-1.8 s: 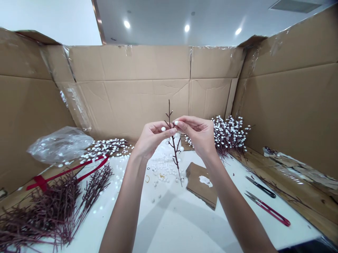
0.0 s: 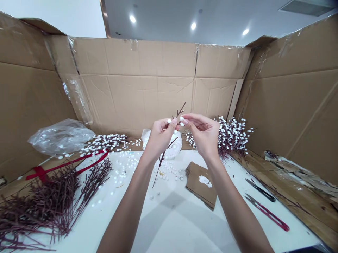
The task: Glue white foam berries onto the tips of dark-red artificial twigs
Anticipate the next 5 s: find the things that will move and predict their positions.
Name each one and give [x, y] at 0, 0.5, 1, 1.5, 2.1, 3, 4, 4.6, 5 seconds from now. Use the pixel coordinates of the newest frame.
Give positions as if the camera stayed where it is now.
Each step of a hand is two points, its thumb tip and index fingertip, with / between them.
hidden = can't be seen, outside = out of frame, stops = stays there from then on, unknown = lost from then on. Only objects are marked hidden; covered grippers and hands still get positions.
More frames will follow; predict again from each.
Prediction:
dark-red twig with white berries: [168, 143] [168, 141] [167, 140] [169, 139] [169, 140] [177, 142] [167, 134] [166, 135] [164, 140]
white foam berry: [182, 119] [180, 120] [179, 119] [180, 120] [180, 121] [183, 129] hidden hidden hidden
left hand: [180, 119]/[180, 132] [180, 118]/[179, 131] [178, 118]/[177, 131] [178, 119]/[178, 132] [180, 118]/[179, 130] [181, 126]/[176, 125] [172, 117]/[168, 120] [171, 118]/[167, 121] [173, 121]/[172, 123]
right hand: [183, 120]/[183, 118] [181, 121]/[181, 119] [181, 121]/[182, 118] [180, 122]/[182, 119] [181, 122]/[181, 120] [183, 129]/[181, 127] [178, 169]/[177, 171] [177, 174]/[178, 175] [179, 126]/[180, 128]

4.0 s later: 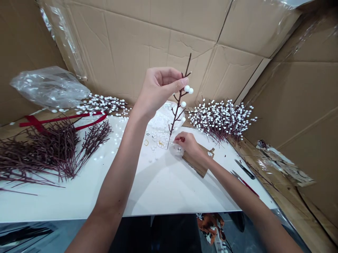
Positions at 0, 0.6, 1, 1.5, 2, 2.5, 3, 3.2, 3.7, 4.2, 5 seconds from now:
dark-red twig with white berries: [179, 100] [178, 102] [175, 107] [184, 109] [184, 117] [180, 119] [181, 118] [180, 118] [187, 117] [188, 114] [187, 114]
white foam berry: hidden hidden hidden [207, 73] [204, 79] [199, 85] [197, 86] [196, 87] [198, 87] [209, 82] [207, 82]
left hand: [190, 81]/[183, 83] [189, 81]/[182, 85] [191, 86]/[188, 88] [199, 91]/[193, 92] [200, 95]/[193, 96] [201, 100]/[192, 100] [199, 98]/[192, 100] [198, 97]/[192, 100] [202, 99]/[195, 98] [206, 92]/[196, 96] [207, 84]/[200, 95]
right hand: [175, 141]/[174, 143] [173, 146]/[174, 147] [190, 97]/[189, 100] [209, 74]/[210, 74] [207, 79]/[203, 79] [202, 84]/[198, 85] [199, 86]/[195, 86] [198, 86]/[195, 85] [200, 86]/[197, 86] [210, 81]/[208, 80] [225, 76]/[218, 79]

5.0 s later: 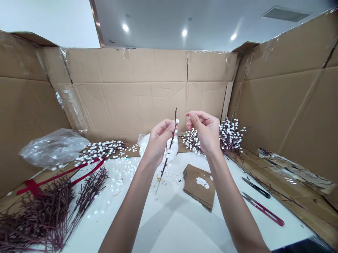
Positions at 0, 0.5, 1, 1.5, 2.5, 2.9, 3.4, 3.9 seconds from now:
white foam berry: [177, 121] [168, 117] [171, 118] [170, 120] [169, 120] stops
white foam berry: hidden [181, 119] [179, 121] [176, 122] [174, 123] [173, 123] [171, 124] [171, 125]
left hand: [177, 123]/[176, 130] [171, 119]/[172, 126] [174, 121]/[175, 128] [173, 121]/[173, 129] [170, 121]/[172, 130] [168, 119]/[169, 131] stops
right hand: [190, 113]/[187, 116] [183, 117]/[183, 119] [181, 119]/[180, 121] [178, 120]/[177, 121] [176, 121]/[175, 122] [175, 121]/[175, 122] [173, 123]/[172, 123] [173, 124]/[171, 123]

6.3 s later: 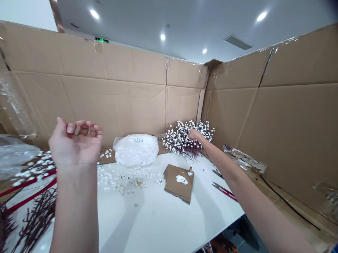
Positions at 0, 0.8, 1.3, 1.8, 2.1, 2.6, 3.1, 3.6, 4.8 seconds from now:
bare dark-red twig: hidden hidden hidden hidden outside outside outside [117, 156] [145, 165]
left hand: [60, 117]/[68, 133] [128, 122]/[158, 132] [80, 194]/[128, 165] outside outside outside [64, 231]/[44, 224] [132, 197]/[130, 197] [149, 203]/[150, 204]
right hand: [185, 134]/[188, 132] [147, 155]/[140, 131] outside/[82, 190] [149, 244]/[149, 239] outside outside [149, 252]/[146, 252] [171, 240]/[167, 243] [171, 172]/[167, 170]

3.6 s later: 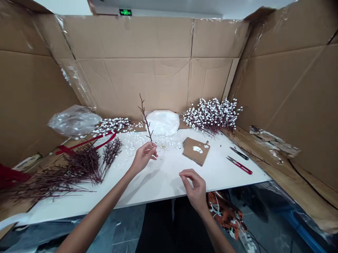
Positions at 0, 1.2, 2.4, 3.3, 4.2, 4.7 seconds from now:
bare dark-red twig: [146, 121] [167, 131] [200, 141] [225, 137] [227, 138] [223, 142]
red thread snips: [240, 165] [240, 165] [241, 147] [239, 138] [239, 138] [231, 143]
left hand: [158, 148]/[157, 150] [169, 156]/[170, 157] [201, 165]/[199, 166] [222, 155]/[224, 156] [223, 155]/[224, 157] [223, 158]/[223, 158]
right hand: [183, 176]/[180, 177] [186, 136]/[183, 135] [244, 150]/[240, 147] [237, 136]/[236, 141] [236, 137]/[234, 141] [226, 142]/[229, 143]

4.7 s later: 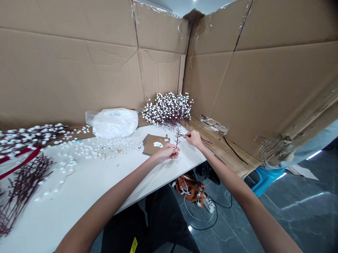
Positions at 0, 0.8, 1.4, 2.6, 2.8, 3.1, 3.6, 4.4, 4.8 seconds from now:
bare dark-red twig: [177, 137] [176, 138] [156, 136] [175, 137] [176, 137] [176, 138] [177, 138] [178, 137] [174, 136]
red thread snips: [187, 136] [191, 133] [189, 142] [189, 128] [191, 129] [191, 130] [191, 130] [191, 132] [198, 132]
left hand: [179, 152]/[179, 152] [176, 157]/[176, 157] [155, 160]/[157, 163] [167, 158]/[168, 160] [168, 157]/[169, 159] stops
right hand: [183, 136]/[185, 136] [188, 133]/[188, 136] [187, 144]/[188, 143] [186, 131]/[184, 128] [187, 131]/[186, 128] [188, 131]/[186, 129] [188, 131]/[187, 130] [189, 133]/[187, 134] [196, 132]/[195, 132]

